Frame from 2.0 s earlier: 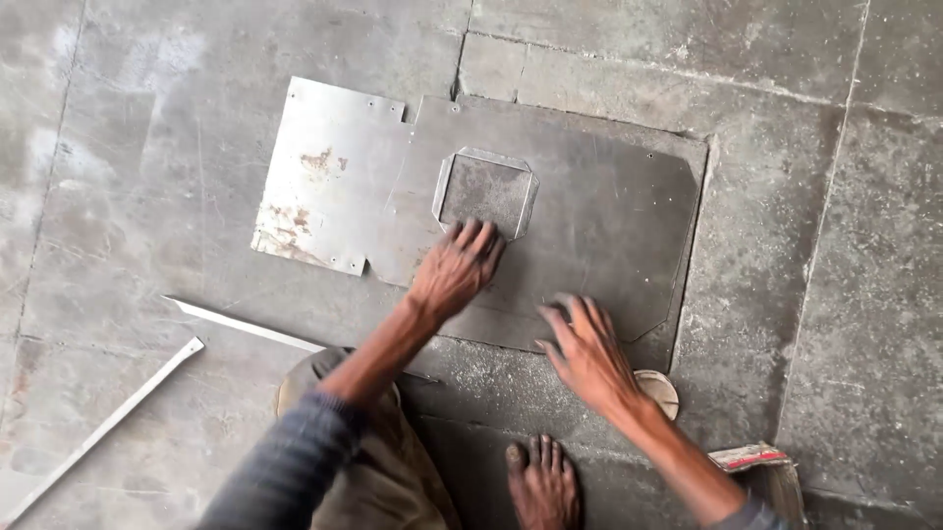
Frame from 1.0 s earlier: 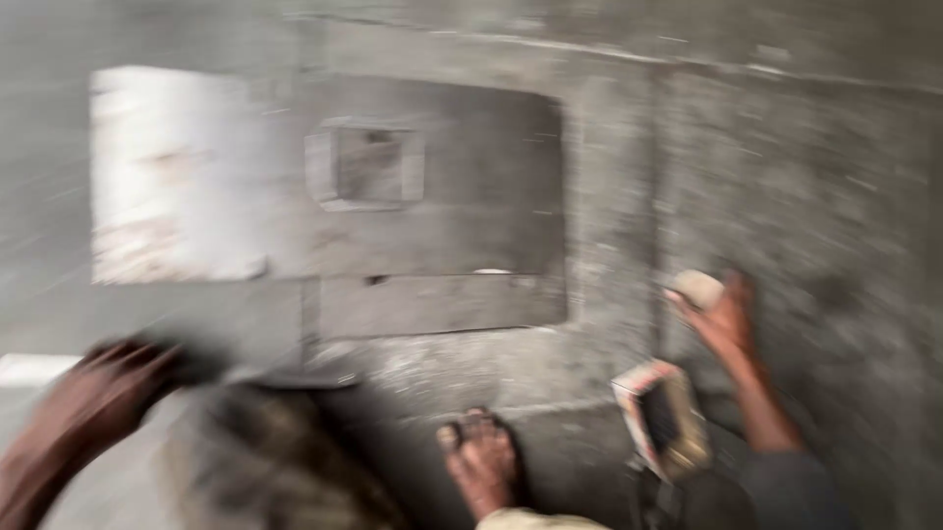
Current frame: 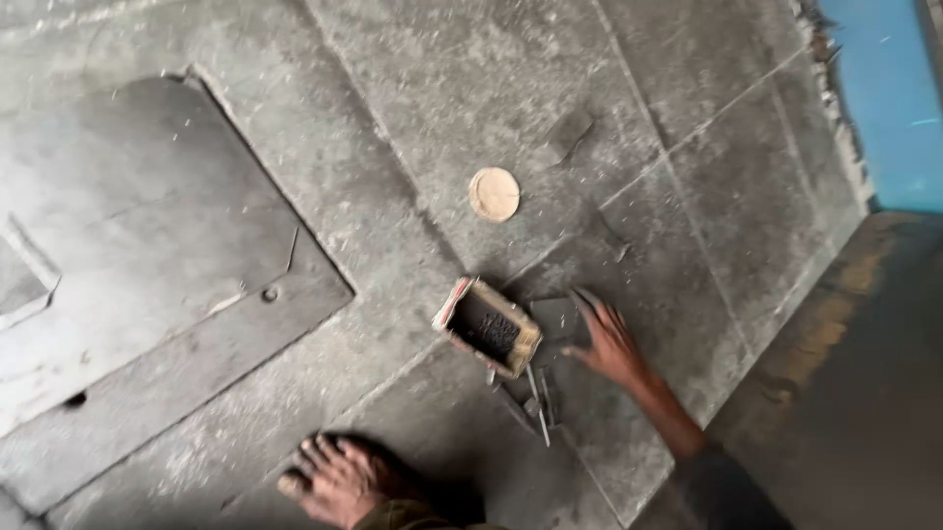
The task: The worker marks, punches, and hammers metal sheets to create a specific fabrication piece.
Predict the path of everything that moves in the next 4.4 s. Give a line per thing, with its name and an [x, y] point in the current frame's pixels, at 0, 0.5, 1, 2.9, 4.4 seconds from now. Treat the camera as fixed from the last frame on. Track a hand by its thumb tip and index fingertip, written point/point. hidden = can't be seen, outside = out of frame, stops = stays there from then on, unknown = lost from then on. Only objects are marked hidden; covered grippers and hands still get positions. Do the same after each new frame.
metal sheet with square cutout: [59, 250] [62, 335] [48, 358] outside outside
rectangular steel block: [554, 318] [582, 317] [329, 400] [128, 302] [128, 302]
small cardboard box of rivets: [488, 327] [488, 327] [488, 327] [499, 365] [466, 274]
left hand: [284, 485]/[279, 451] [161, 433]/[57, 361] [111, 384]/[86, 348] outside outside
right hand: [571, 349]/[592, 295] [579, 323]/[596, 293] [358, 434]/[355, 359] [511, 347]/[522, 314] [508, 356]/[495, 338]

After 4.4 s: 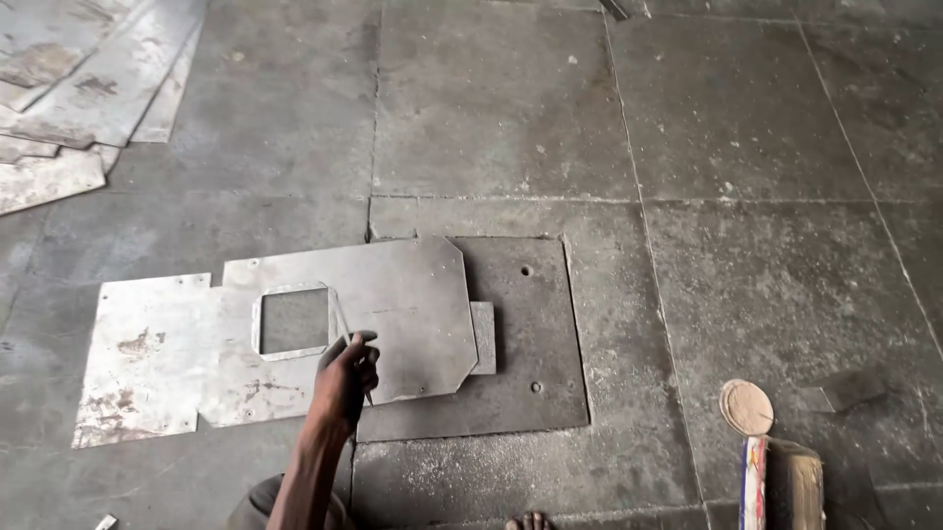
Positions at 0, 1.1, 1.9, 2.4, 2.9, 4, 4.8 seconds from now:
ball-peen hammer: hidden outside [562, 191] [551, 224] [550, 206] stops
thin metal punch: [349, 342] [415, 195] [423, 160] [360, 160] [369, 213] [344, 209] [350, 184]
left hand: [360, 335]/[373, 336] [423, 198]/[410, 194] [430, 160]/[416, 160] [379, 162]/[372, 180] [385, 219]/[382, 241] [352, 210]/[350, 237] [358, 180]/[358, 203]
right hand: outside/[682, 507] outside [599, 235]/[608, 216] [569, 273]/[590, 250] [491, 393]/[501, 374] [505, 438]/[508, 421] unknown

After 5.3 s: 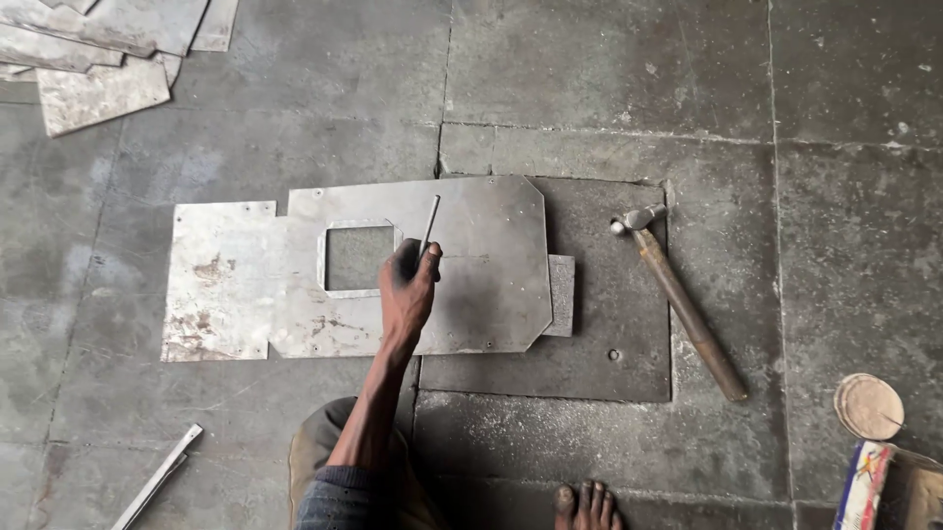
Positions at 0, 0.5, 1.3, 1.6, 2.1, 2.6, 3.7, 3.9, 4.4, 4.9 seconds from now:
ball-peen hammer: [682, 305] [682, 305] [654, 261] [685, 278] [643, 257] [657, 314] [864, 207] [657, 290] [604, 414] [604, 414]
thin metal punch: [426, 238] [433, 232] [486, 229] [487, 226] [532, 262] [538, 263] [543, 265] [534, 268] [416, 194] [390, 194]
left hand: [435, 241]/[431, 264] [442, 238]/[446, 232] [496, 236]/[501, 245] [501, 236]/[504, 245] [522, 272]/[533, 262] [531, 278]/[540, 256] [527, 284]/[543, 265] [527, 288]/[541, 266] [437, 194]/[442, 200] [406, 190]/[414, 196]
right hand: [543, 483]/[544, 466] [580, 349]/[576, 327] [652, 288]/[680, 249] [676, 284]/[686, 275] [678, 298]/[675, 261] [680, 353]/[684, 319] [702, 292]/[704, 256] [672, 314]/[682, 279] [608, 376]/[616, 355] [513, 371]/[510, 379]

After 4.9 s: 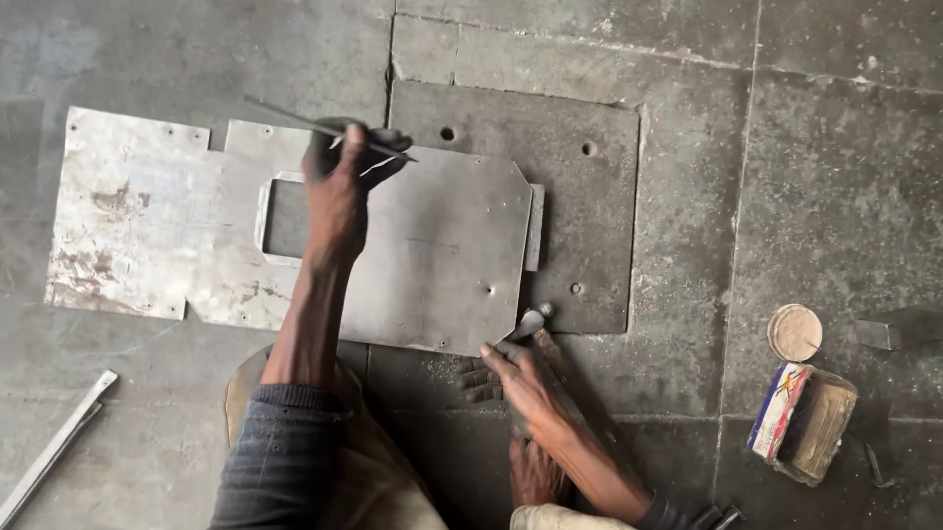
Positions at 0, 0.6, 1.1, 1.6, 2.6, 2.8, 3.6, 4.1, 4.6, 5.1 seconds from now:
ball-peen hammer: [567, 375] [567, 375] [592, 366] [668, 291] [586, 357] [657, 282] [734, 265] [670, 252] [651, 251] [631, 348]
thin metal punch: [332, 130] [456, 165] [462, 169] [514, 188] [512, 191] [509, 207] [496, 165] [518, 200] [515, 200] [470, 153]
left hand: [356, 126]/[366, 132] [474, 176]/[477, 182] [479, 177]/[479, 180] [514, 205]/[510, 199] [506, 208]/[507, 198] [498, 221]/[514, 195] [511, 193]/[505, 187] [494, 214]/[514, 197] [506, 216]/[516, 200] [483, 169]/[484, 163]
right hand: [483, 342]/[478, 346] [516, 387]/[523, 373] [591, 410]/[613, 366] [674, 344]/[697, 282] [596, 391]/[601, 342] [667, 336]/[672, 279] [738, 335]/[764, 263] [685, 311]/[698, 241] [708, 303]/[698, 267] [648, 383]/[651, 336]

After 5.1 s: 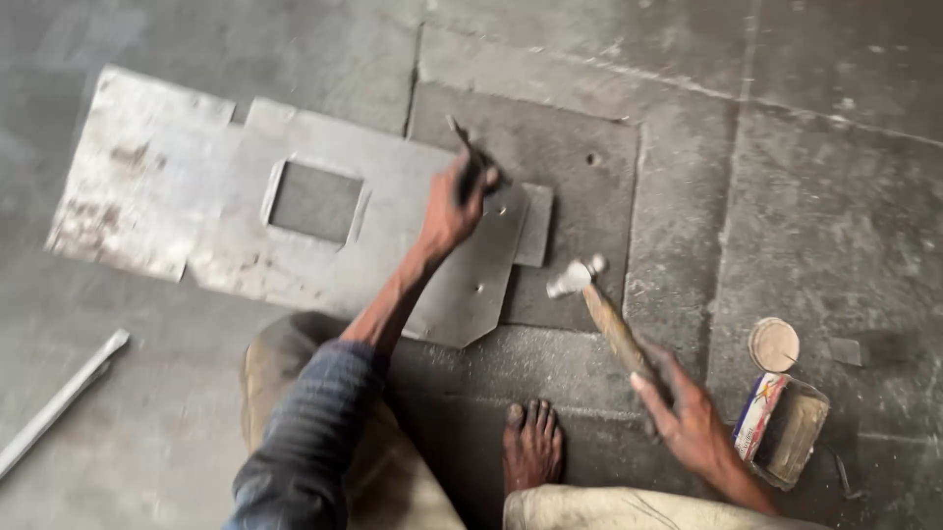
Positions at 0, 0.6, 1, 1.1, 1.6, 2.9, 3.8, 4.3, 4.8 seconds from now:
metal sheet with square cutout: [292, 209] [335, 257] outside outside [388, 207] [421, 133] stops
ball-peen hammer: [619, 339] hidden hidden hidden [617, 406] [617, 406] [627, 313] [628, 227] [615, 228]
thin metal punch: [471, 150] [420, 129] hidden hidden [186, 264] [454, 153] [463, 155] [502, 191] [497, 191]
left hand: [483, 165]/[485, 160] [403, 160]/[387, 121] unknown
right hand: [635, 375]/[639, 330] [532, 288]/[530, 270] unknown

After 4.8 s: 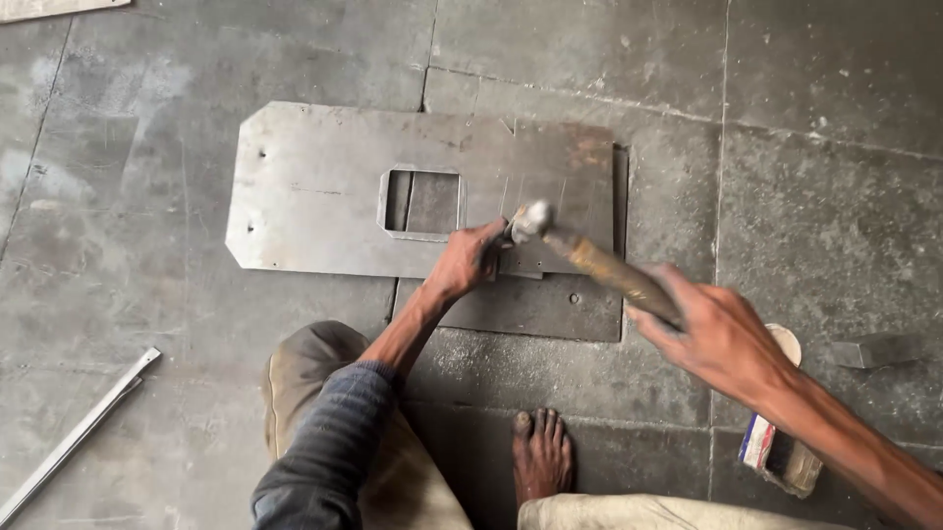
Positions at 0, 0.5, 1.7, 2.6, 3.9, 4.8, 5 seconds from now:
metal sheet with square cutout: [427, 191] [427, 191] [424, 231] [426, 229] [437, 217] [479, 238] [484, 232]
ball-peen hammer: [611, 272] [772, 256] [601, 424] [658, 330] [705, 325] [705, 325] hidden
thin metal punch: [501, 236] [511, 228] [464, 167] [517, 195] [623, 326] [650, 257] [622, 249]
left hand: [493, 242]/[505, 228] [496, 242]/[506, 229] [485, 183]/[483, 190] [511, 211]/[510, 205] [546, 318]/[543, 281] [504, 171]/[499, 150] [538, 220]/[527, 174]
right hand: [637, 315]/[638, 271] [670, 303]/[685, 289] [596, 295]/[597, 296] [662, 367]/[670, 340] [605, 296]/[601, 275] [700, 263]/[694, 254] [662, 252]/[656, 244]

